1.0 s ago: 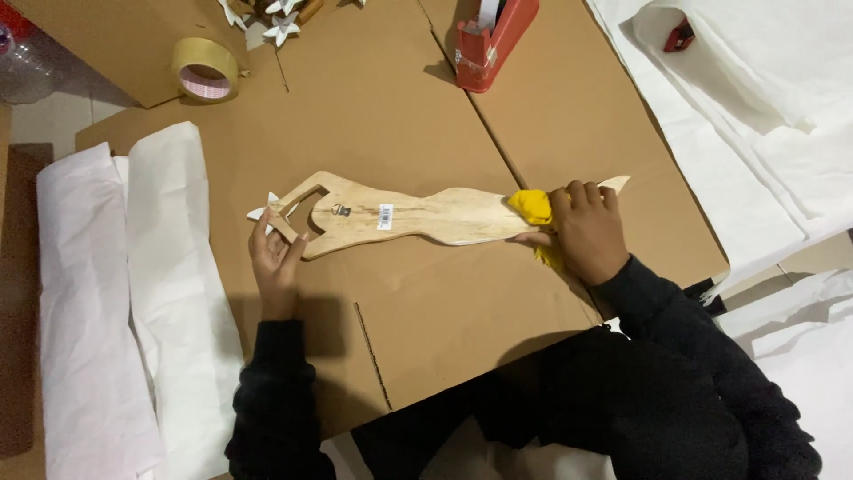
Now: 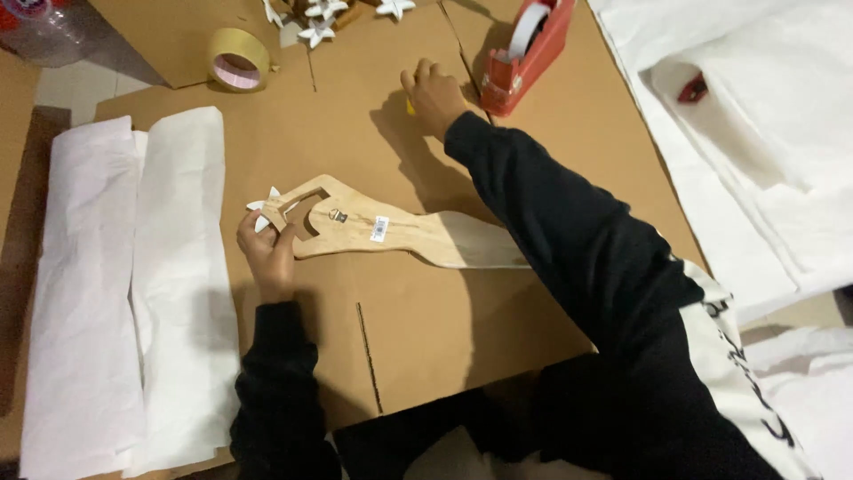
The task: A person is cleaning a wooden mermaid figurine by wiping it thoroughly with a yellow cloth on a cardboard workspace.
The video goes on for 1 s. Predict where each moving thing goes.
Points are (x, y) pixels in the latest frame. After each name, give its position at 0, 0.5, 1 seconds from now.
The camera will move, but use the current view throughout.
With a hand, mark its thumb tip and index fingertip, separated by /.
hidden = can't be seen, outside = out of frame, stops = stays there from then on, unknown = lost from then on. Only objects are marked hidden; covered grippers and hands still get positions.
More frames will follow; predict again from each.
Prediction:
yellow cloth: (412, 105) (448, 68) (458, 60)
right hand: (421, 104)/(412, 76) (440, 50)/(446, 27) (645, 24)/(649, 38)

